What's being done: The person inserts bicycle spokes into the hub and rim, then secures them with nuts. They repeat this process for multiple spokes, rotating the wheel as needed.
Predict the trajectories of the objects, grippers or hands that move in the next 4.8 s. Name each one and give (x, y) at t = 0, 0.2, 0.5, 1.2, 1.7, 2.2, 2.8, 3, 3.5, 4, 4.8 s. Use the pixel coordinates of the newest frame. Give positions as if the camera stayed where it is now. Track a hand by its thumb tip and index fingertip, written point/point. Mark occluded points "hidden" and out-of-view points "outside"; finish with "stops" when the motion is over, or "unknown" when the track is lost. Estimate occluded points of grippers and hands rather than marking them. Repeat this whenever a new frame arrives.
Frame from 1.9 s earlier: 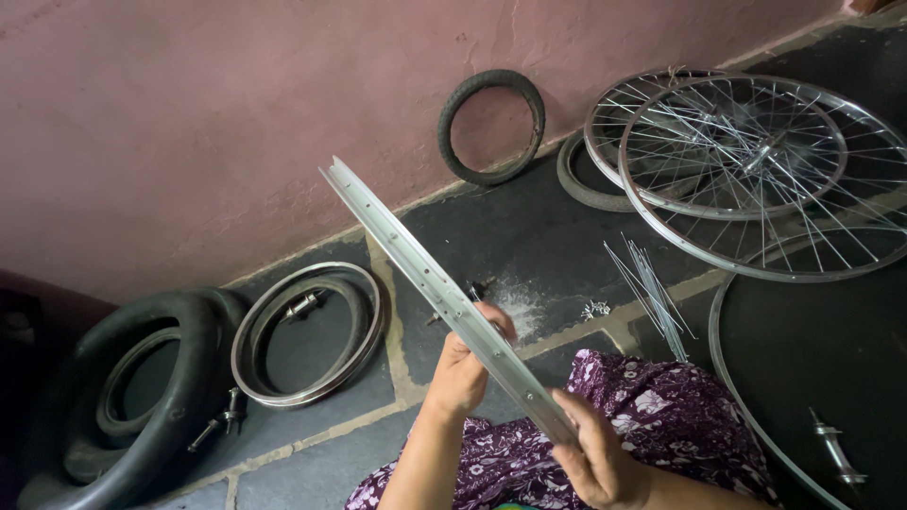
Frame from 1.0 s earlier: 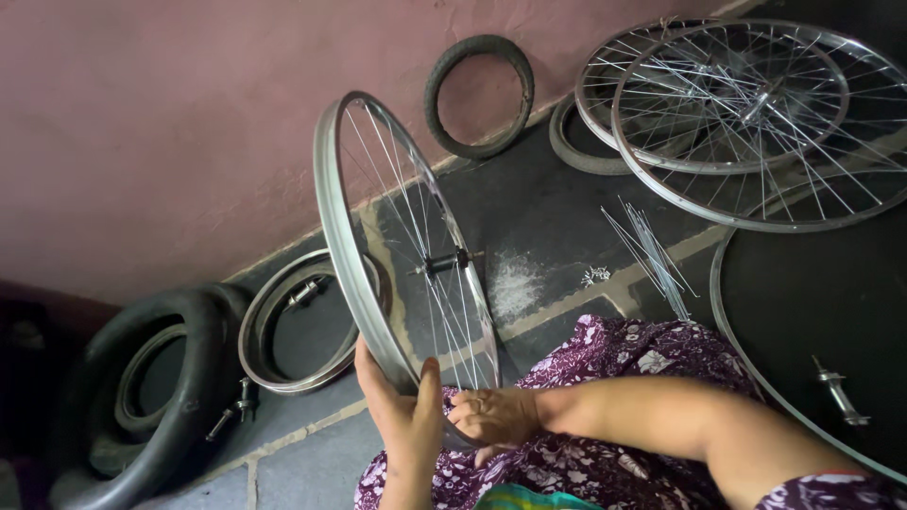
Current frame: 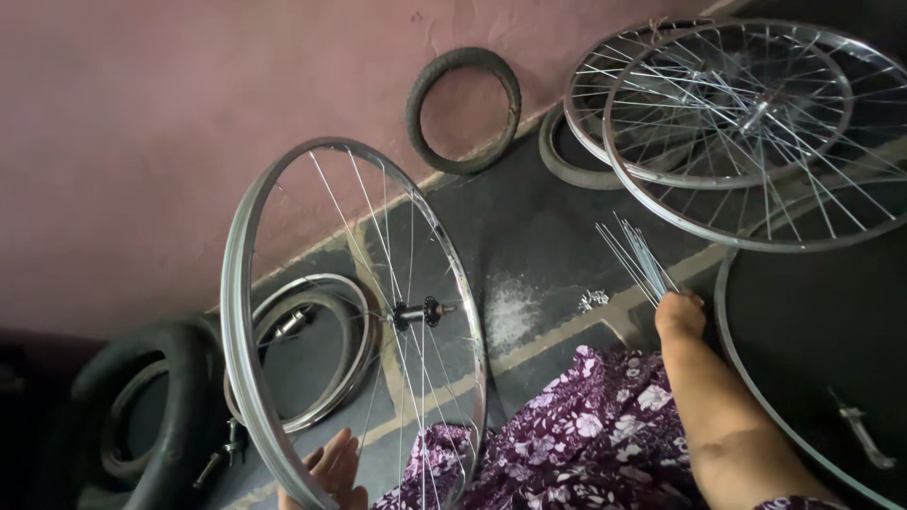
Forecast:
partly laced silver bicycle wheel with black hub: (371, 323) (363, 326) (355, 329) (344, 334) (346, 332) (347, 331) (348, 331) (349, 330) (359, 324) (402, 302) (391, 316)
thin steel spoke: hidden hidden (651, 269) (497, 303) (495, 315) (495, 310) (497, 310) (498, 309) (459, 296) (406, 297) (379, 309)
left hand: (337, 472)/(311, 446) (309, 475)/(297, 452) (324, 491)/(278, 451) (311, 509)/(260, 460) (312, 509)/(262, 459) (315, 509)/(264, 460) (318, 509)/(268, 458) (320, 509)/(271, 456) (333, 502)/(284, 452) (422, 468)/(365, 427) (329, 311)/(328, 308)
right hand: (665, 298)/(669, 297) (669, 299)/(669, 302) (669, 281)/(676, 283) (583, 307)/(570, 306) (571, 311)/(557, 312) (571, 305)/(559, 306) (573, 302)/(561, 304) (573, 301)/(561, 303) (530, 272)/(524, 276) (435, 303)/(457, 256) (431, 306)/(454, 246)

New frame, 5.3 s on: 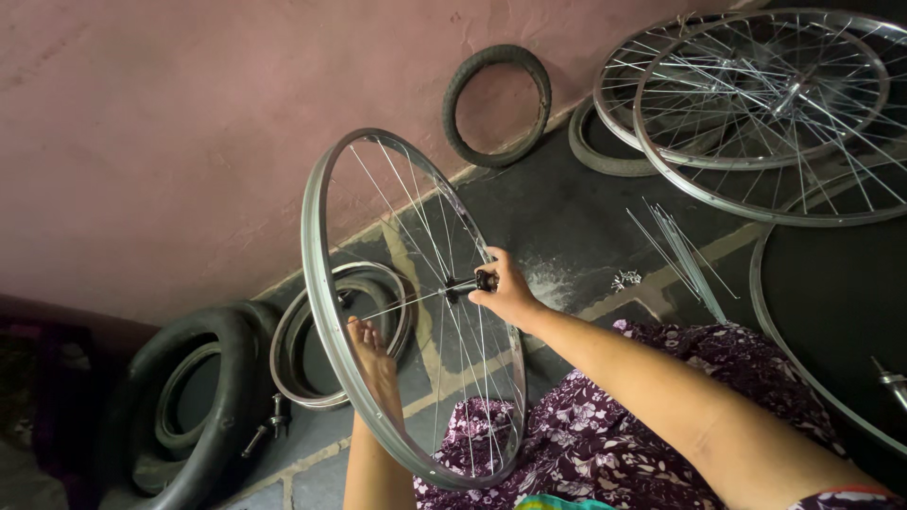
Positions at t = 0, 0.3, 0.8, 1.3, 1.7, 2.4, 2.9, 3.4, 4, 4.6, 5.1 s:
partly laced silver bicycle wheel with black hub: (425, 303) (424, 304) (427, 300) (425, 303) (422, 305) (421, 296) (429, 296) (437, 294) (444, 291) (456, 278) (441, 273)
thin steel spoke: (411, 302) (405, 302) (385, 285) (397, 281) (391, 286) (407, 296) (431, 320) (426, 320) (445, 327) (464, 327) (453, 320)
left hand: (349, 312)/(352, 313) (344, 306)/(344, 310) (350, 255)/(324, 293) (347, 253)/(353, 251) (328, 258)/(343, 260) (399, 428)/(368, 377) (432, 418)/(400, 389) (466, 418)/(432, 398) (481, 417)/(459, 399) (482, 420)/(456, 382) (464, 417)/(457, 391)
right hand: (468, 295)/(484, 243) (465, 295)/(469, 262) (461, 299)/(464, 270) (458, 299)/(463, 268) (455, 300)/(460, 267) (474, 285)/(463, 280) (446, 326)/(438, 324) (417, 409)/(431, 368) (449, 420)/(449, 354) (490, 369)/(471, 363) (471, 350)/(463, 345)

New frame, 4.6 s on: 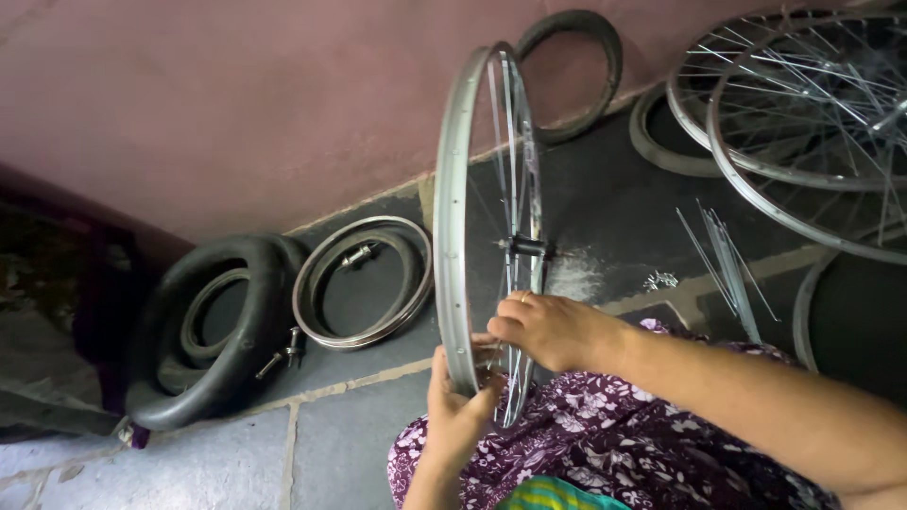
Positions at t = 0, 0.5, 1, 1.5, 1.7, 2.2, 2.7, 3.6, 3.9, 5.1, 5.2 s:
partly laced silver bicycle wheel with black hub: (496, 244) (480, 236) (486, 253) (492, 253) (488, 254) (474, 258) (455, 265) (452, 269) (471, 261) (528, 248) (527, 250)
thin steel spoke: (496, 293) (483, 285) (487, 285) (492, 285) (483, 288) (475, 305) (450, 315) (432, 302) (471, 290) hidden hidden
small metal spoke nut: hidden hidden hidden hidden hidden hidden hidden (650, 295) (632, 328) hidden hidden
left hand: (498, 385)/(478, 345) (479, 379)/(477, 353) (473, 350)/(473, 308) (495, 345)/(488, 314) (483, 350)/(476, 321) (481, 376)/(452, 341) (434, 394)/(407, 364) (424, 384)/(413, 346) (487, 352)/(470, 332) (589, 324)/(592, 320) (580, 324)/(583, 318)
right hand: (515, 338)/(497, 329) (497, 317)/(490, 311) (498, 295)/(483, 274) (496, 296)/(481, 269) (575, 269)/(563, 251) (675, 305)/(674, 297) (634, 309)/(632, 302) (648, 290)/(650, 288) (638, 326)/(632, 316) (602, 440)/(605, 433) (605, 448)/(612, 439)

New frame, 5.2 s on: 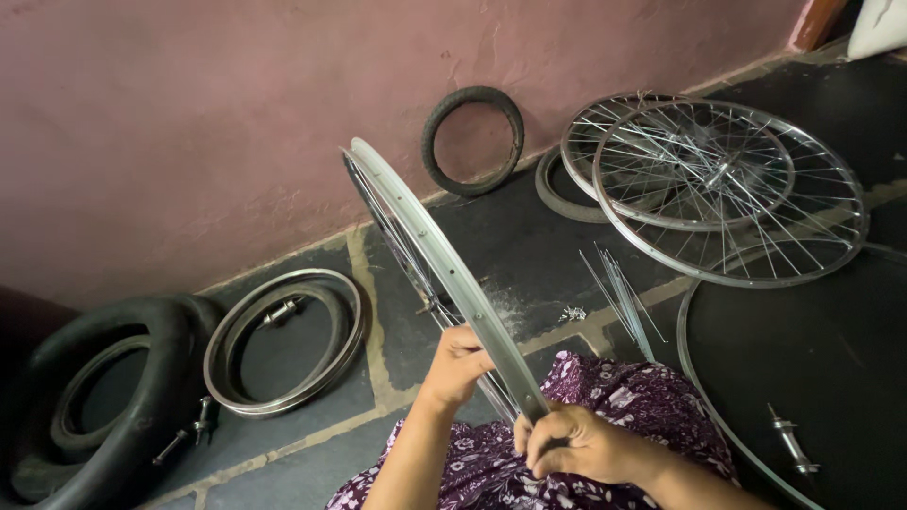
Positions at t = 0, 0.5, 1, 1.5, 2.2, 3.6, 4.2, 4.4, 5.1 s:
partly laced silver bicycle wheel with black hub: (451, 293) (449, 300) (449, 298) (447, 300) (446, 300) (441, 299) (427, 304) (436, 302) (439, 300)
small metal spoke nut: hidden (528, 363) (498, 356) (500, 359) (516, 358) (502, 368) (494, 382) (506, 373) (507, 369)
left hand: (502, 360)/(505, 354) (499, 348)/(503, 345) (500, 353)/(508, 345) (500, 353)/(508, 349) (502, 352)/(509, 349) (502, 359)/(506, 355) (496, 378)/(500, 369) (501, 376)/(517, 356) (503, 369)/(509, 357)
right hand: (532, 478)/(538, 469) (546, 373)/(534, 355) (513, 370)/(502, 344) (505, 368)/(503, 348) (521, 367)/(521, 353) (510, 384)/(505, 369) (499, 400)/(494, 381) (508, 389)/(506, 373) (513, 391)/(509, 373)

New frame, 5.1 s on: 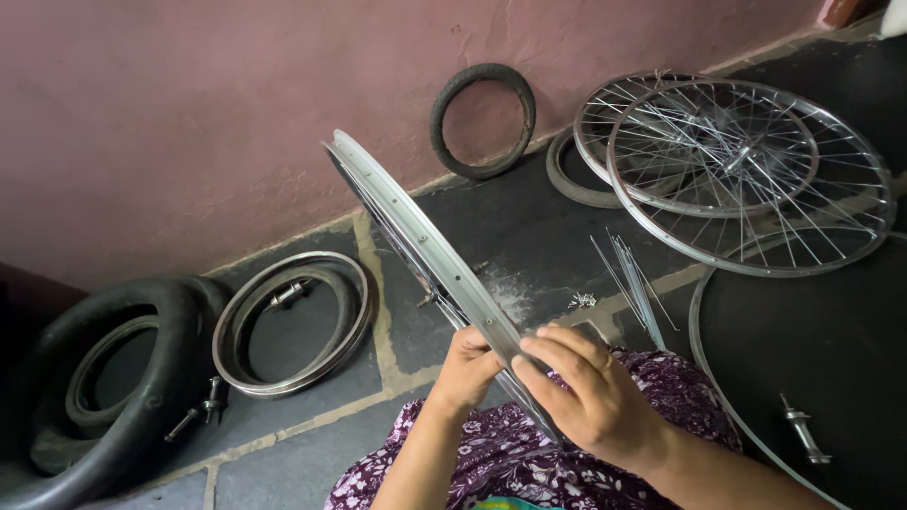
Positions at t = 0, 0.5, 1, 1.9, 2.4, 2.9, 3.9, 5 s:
partly laced silver bicycle wheel with black hub: (448, 285) (448, 285) (445, 285) (451, 283) (450, 283) (450, 283) (408, 289) (382, 312)
left hand: (512, 355)/(519, 343) (512, 353)/(521, 339) (511, 356)/(520, 350) (510, 357)/(522, 340) (510, 363)/(523, 355) (510, 361)/(519, 360) (390, 354)/(336, 310) (341, 460)/(301, 426)
right hand: (523, 378)/(520, 360) (521, 375)/(520, 357) (516, 401)/(523, 372) (525, 423)/(548, 394) (525, 424)/(548, 396) (524, 425)/(547, 394) (427, 495)/(402, 428) (632, 321)/(631, 325)

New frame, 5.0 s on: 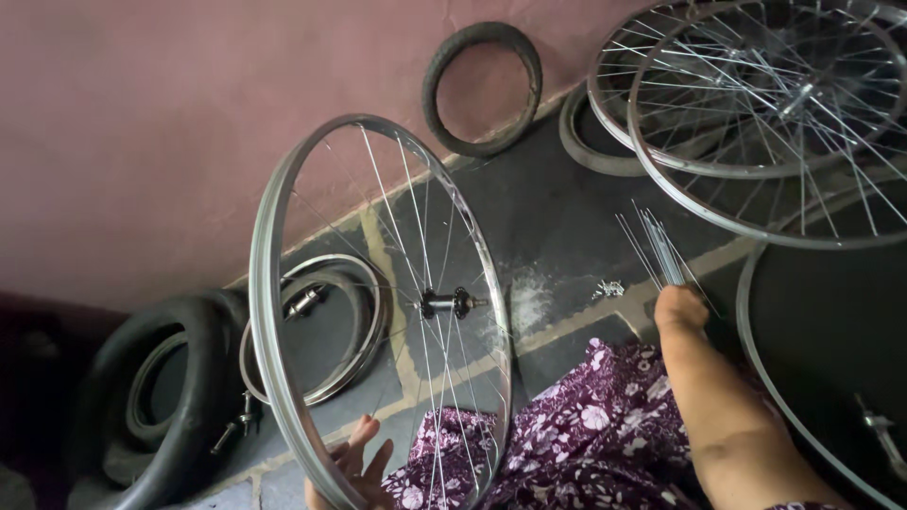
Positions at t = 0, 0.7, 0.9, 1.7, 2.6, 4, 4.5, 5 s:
partly laced silver bicycle wheel with black hub: (394, 315) (375, 326) (367, 329) (318, 334) (313, 338) (398, 303) (419, 295) (427, 285)
thin steel spoke: (666, 262) (629, 198) (590, 212) (526, 284) (524, 284) (435, 285) (448, 274) (449, 274)
left hand: (366, 472)/(326, 438) (355, 501)/(308, 437) (328, 496)/(291, 455) outside/(237, 503) outside/(234, 507) (413, 475)/(364, 429) (381, 438)/(370, 371) (381, 276)/(389, 272)
right hand: (672, 290)/(671, 293) (665, 217)/(670, 217) (645, 230)/(646, 229) (627, 254)/(613, 257) (628, 254)/(612, 259) (487, 279)/(502, 253) (470, 288)/(472, 257) (472, 286)/(476, 254)

